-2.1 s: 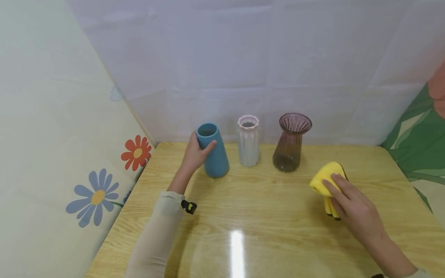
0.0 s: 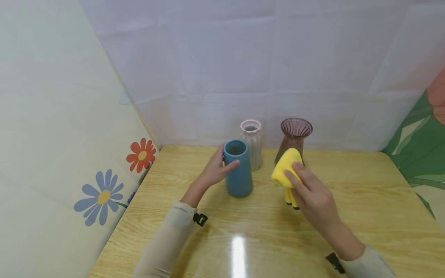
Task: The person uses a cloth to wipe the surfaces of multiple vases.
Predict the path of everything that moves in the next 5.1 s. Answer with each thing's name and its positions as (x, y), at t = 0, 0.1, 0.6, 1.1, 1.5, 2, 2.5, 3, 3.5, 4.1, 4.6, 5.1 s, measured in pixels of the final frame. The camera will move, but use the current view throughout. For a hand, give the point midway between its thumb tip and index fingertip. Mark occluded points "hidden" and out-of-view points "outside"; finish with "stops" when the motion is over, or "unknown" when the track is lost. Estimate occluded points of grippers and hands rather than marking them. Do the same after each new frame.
blue ceramic vase: (238, 170) (240, 171) (246, 174) (244, 175) (244, 174) (246, 172) (247, 171) (249, 173) (250, 173) (248, 175) (245, 175) (245, 172)
yellow cloth with black trim: (286, 170) (284, 170) (273, 171) (262, 170) (259, 171) (261, 175) (262, 181) (263, 188) (262, 191) (269, 176) (266, 173) (262, 174)
left hand: (230, 151) (231, 151) (236, 151) (239, 153) (241, 153) stops
right hand: (281, 179) (279, 179) (267, 180) (253, 178) (244, 180) (243, 184) (243, 189) (244, 195) (251, 194) (261, 182) (256, 178) (247, 180)

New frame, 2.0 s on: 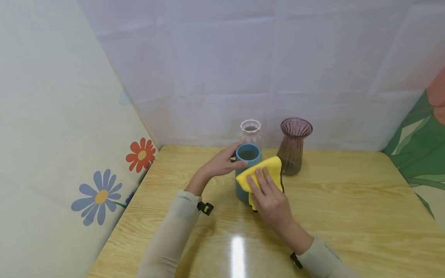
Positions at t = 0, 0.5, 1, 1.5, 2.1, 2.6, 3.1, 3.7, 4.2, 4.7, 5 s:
yellow cloth with black trim: (261, 175) (262, 181) (263, 188) (262, 191) (269, 176) (266, 173) (262, 174) (261, 179) (262, 185) (263, 190) (263, 192)
right hand: (243, 183) (243, 189) (244, 195) (251, 194) (261, 182) (256, 178) (247, 180) (244, 185) (244, 191) (244, 194) (245, 197)

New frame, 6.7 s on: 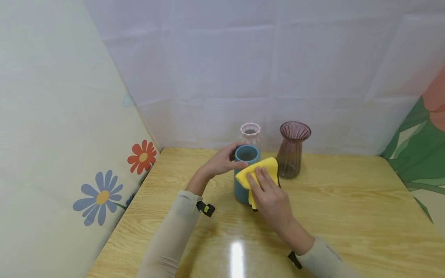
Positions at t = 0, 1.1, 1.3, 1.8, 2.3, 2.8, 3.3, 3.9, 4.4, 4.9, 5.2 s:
yellow cloth with black trim: (258, 175) (259, 185) (260, 188) (261, 194) (262, 181) (257, 173) (257, 176) (258, 183) (259, 190) (260, 194) (259, 190)
right hand: (243, 180) (241, 190) (242, 190) (244, 197) (255, 186) (249, 179) (243, 184) (242, 190) (242, 197) (243, 200) (249, 193)

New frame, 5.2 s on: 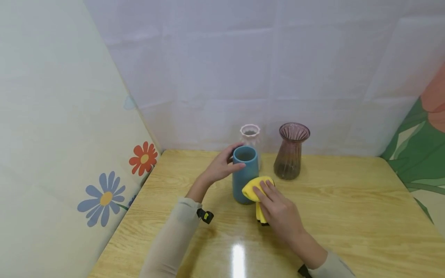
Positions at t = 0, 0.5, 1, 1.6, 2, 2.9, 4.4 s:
yellow cloth with black trim: (258, 191) (259, 177) (256, 176) (257, 180) (258, 186) (259, 193) (259, 172)
right hand: (248, 194) (251, 184) (244, 183) (242, 189) (243, 194) (242, 202) (253, 179)

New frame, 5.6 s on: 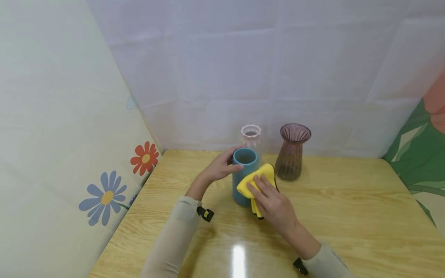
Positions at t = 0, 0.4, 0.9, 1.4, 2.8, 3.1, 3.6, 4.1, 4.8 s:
yellow cloth with black trim: (257, 181) (257, 186) (258, 190) (258, 194) (259, 174) (256, 176) (256, 183) (256, 187) (257, 193)
right hand: (244, 191) (243, 193) (243, 199) (243, 202) (252, 181) (245, 183) (242, 191) (242, 195) (242, 201)

